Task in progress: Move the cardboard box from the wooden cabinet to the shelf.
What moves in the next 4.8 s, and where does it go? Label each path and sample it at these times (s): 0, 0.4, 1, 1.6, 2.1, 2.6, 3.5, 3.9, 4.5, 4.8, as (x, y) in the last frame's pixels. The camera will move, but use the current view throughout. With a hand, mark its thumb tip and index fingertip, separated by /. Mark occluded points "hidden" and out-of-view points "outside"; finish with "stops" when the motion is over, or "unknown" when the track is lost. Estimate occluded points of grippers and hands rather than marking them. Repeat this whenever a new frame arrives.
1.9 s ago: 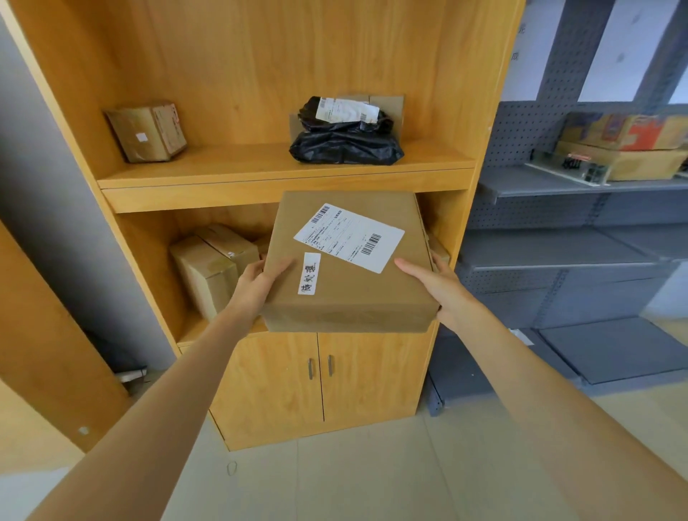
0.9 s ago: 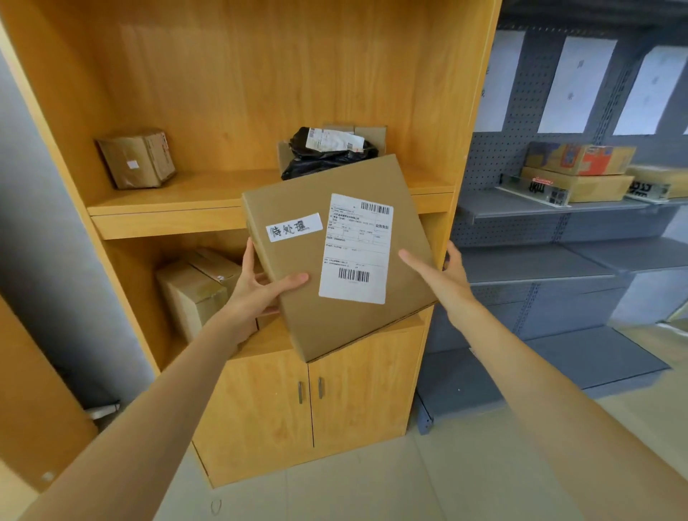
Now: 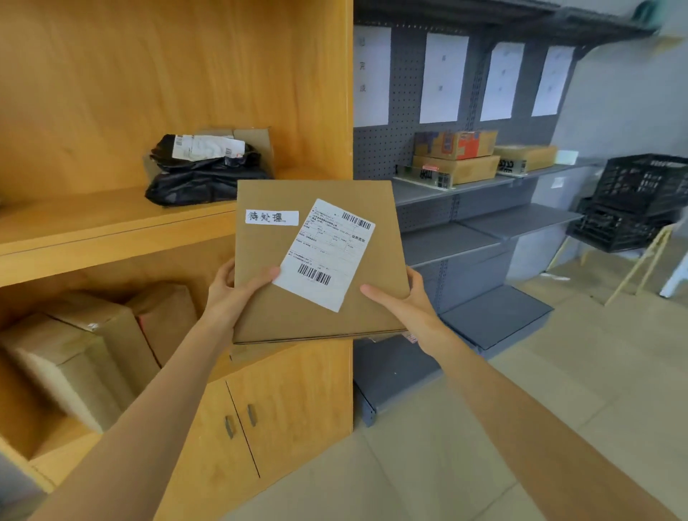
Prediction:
plain cardboard box with slanted shipping label: (319, 261) (467, 221) (614, 187) (650, 158) (667, 145) (647, 132) (594, 123) (578, 134) (568, 147) (566, 149)
left hand: (278, 265)/(243, 256) (436, 225)/(393, 213) (589, 185)/(544, 179) (630, 155)/(593, 153) (660, 143)/(618, 145) (639, 132)/(607, 133) (588, 123)/(566, 125) (573, 130)/(548, 136) (562, 142)/(547, 149) (559, 143)/(546, 151)
right hand: (363, 286)/(395, 266) (509, 237)/(530, 226) (657, 199)/(663, 197) (685, 164)/outside outside (668, 134)/(665, 135) (609, 121)/(607, 124) (592, 126)/(586, 132) (579, 138)/(573, 146) (576, 139)/(571, 148)

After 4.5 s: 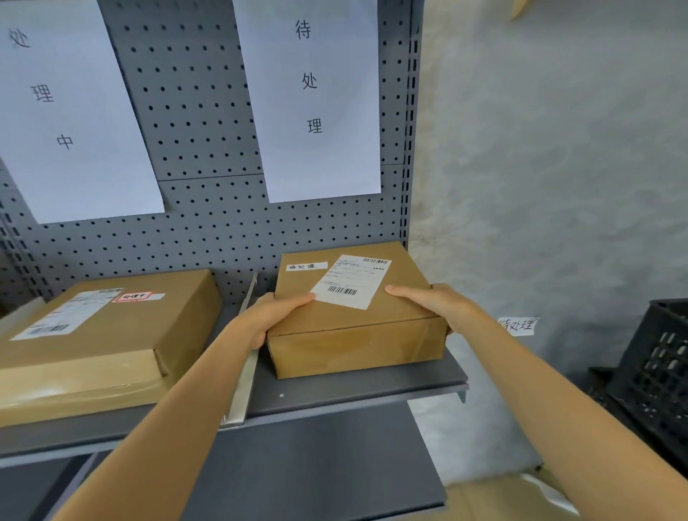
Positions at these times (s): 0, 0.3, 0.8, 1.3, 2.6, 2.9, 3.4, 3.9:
left hand: (316, 294)/(302, 300) (318, 293)/(302, 303) (306, 281)/(272, 265) (170, 280)/(146, 251) unknown
right hand: (385, 286)/(410, 295) (385, 288)/(412, 297) (374, 268)/(404, 244) (274, 265)/(288, 219) unknown

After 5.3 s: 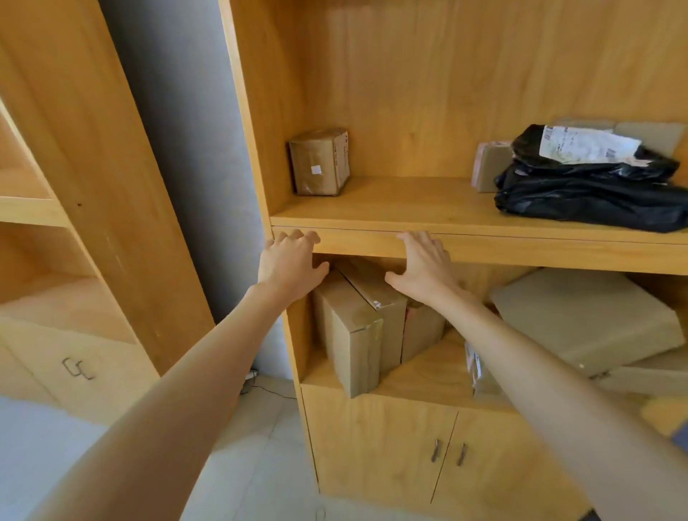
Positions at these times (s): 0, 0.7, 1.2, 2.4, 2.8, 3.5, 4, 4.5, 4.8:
cardboard box with yellow-taped corners: (346, 330) (346, 330) (344, 332) (340, 356) (350, 383) (347, 365) (388, 378) (411, 397) (429, 349)
left hand: (328, 257)/(317, 233) (348, 320)/(340, 301) (350, 343)/(343, 311) (374, 342)/(342, 354) (347, 363)/(318, 367) (277, 387)/(292, 370) (312, 412)/(334, 391) (350, 409)/(353, 416) (375, 405)/(381, 392)
right hand: (384, 270)/(398, 233) (377, 338)/(391, 304) (343, 350)/(380, 306) (355, 410)/(373, 343) (386, 370)/(408, 356) (386, 376)/(413, 383) (442, 410)/(458, 417) (533, 438)/(553, 402) (501, 456)/(518, 403)

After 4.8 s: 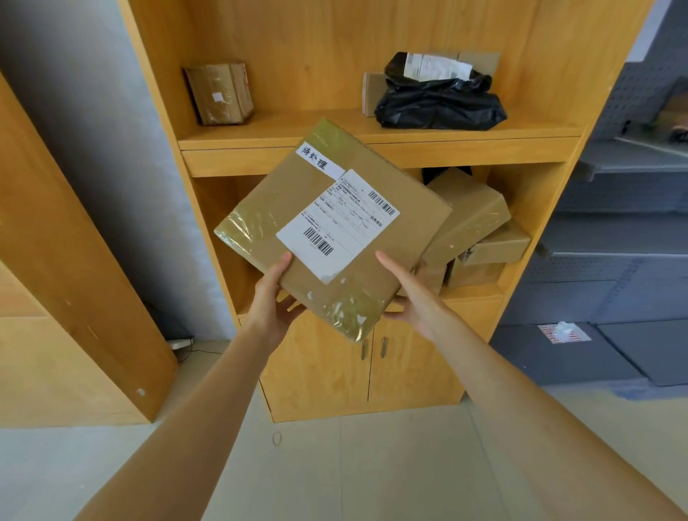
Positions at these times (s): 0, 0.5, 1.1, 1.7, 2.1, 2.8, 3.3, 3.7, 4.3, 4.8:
cardboard box with yellow-taped corners: (333, 229) (347, 201) (518, 209) outside outside outside outside outside outside outside
left hand: (292, 255)/(298, 255) (275, 229)/(283, 240) (450, 222)/(426, 218) outside outside outside outside outside outside outside
right hand: (373, 256)/(396, 250) (374, 241)/(413, 228) (569, 256)/(604, 232) outside outside outside outside outside outside outside

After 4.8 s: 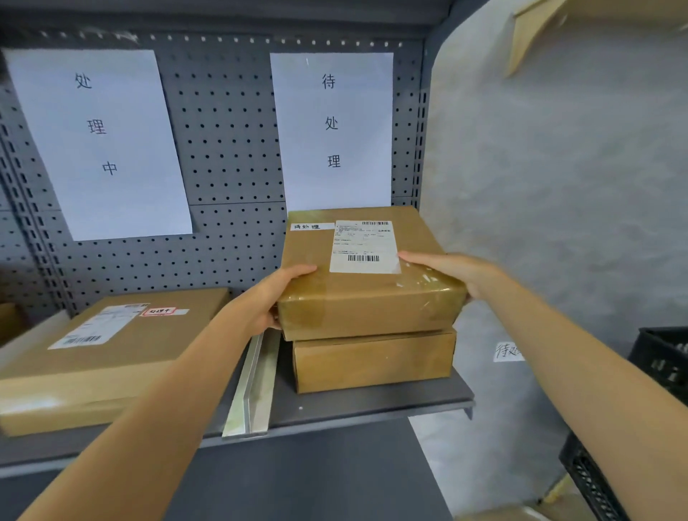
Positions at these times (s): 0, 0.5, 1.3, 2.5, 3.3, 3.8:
cardboard box with yellow-taped corners: (368, 273) (371, 286) (371, 289) hidden hidden hidden
left hand: (318, 267)/(307, 277) (322, 272)/(313, 284) (314, 251)/(283, 228) unknown
right hand: (393, 258)/(410, 276) (395, 263)/(417, 280) (398, 241)/(421, 210) outside unknown

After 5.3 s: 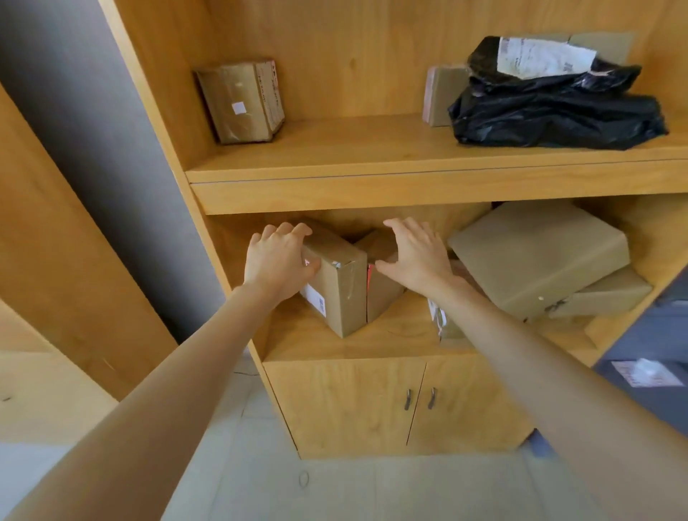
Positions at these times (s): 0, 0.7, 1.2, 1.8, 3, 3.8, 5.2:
cardboard box with red-bordered sticker: (334, 279) (334, 279) (327, 284) (331, 287) (351, 334) (617, 353) outside
left hand: (321, 252)/(308, 225) (312, 290)/(304, 271) (316, 294)/(307, 277) (309, 289)/(300, 268) (307, 360)/(266, 340) (589, 421)/(493, 322) outside
right hand: (375, 258)/(386, 217) (345, 298)/(356, 259) (326, 287)/(347, 248) (333, 279)/(358, 250) (408, 339)/(465, 328) outside outside

